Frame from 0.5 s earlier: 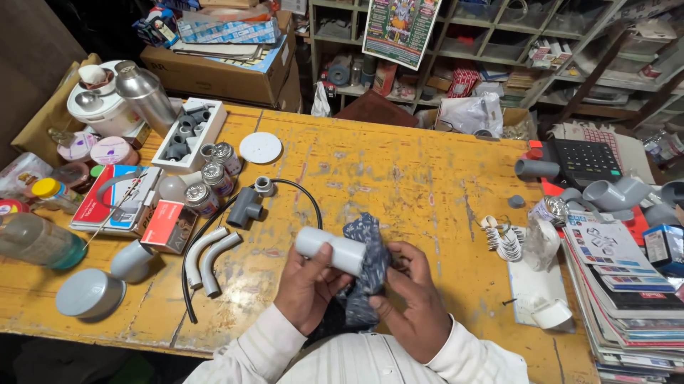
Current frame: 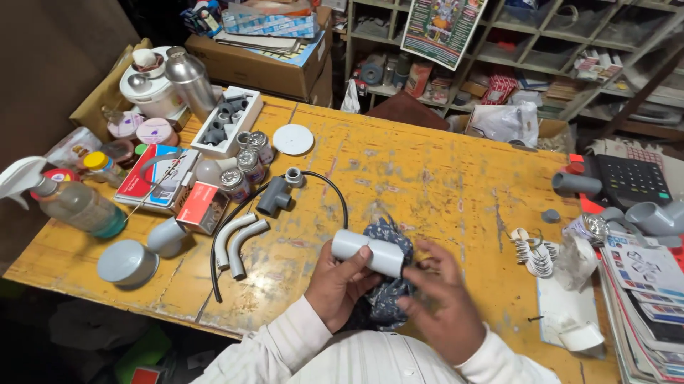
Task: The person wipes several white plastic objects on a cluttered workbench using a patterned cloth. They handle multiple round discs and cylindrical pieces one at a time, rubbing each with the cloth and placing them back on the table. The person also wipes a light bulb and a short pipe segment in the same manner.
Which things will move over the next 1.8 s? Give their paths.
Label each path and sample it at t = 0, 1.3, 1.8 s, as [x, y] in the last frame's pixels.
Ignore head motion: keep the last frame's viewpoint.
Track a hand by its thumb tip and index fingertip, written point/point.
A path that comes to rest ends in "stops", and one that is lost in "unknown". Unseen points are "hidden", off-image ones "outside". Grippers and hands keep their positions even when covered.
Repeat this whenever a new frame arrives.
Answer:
short light grey pipe coupling: [368, 253] [401, 279] [398, 271]
dark patterned cloth: [385, 283] [385, 301] [377, 308]
left hand: [368, 253]/[361, 244] [375, 278]/[383, 277] [367, 267]/[376, 263]
right hand: [401, 299]/[402, 273] [411, 301]/[404, 285] [400, 293]/[402, 259]

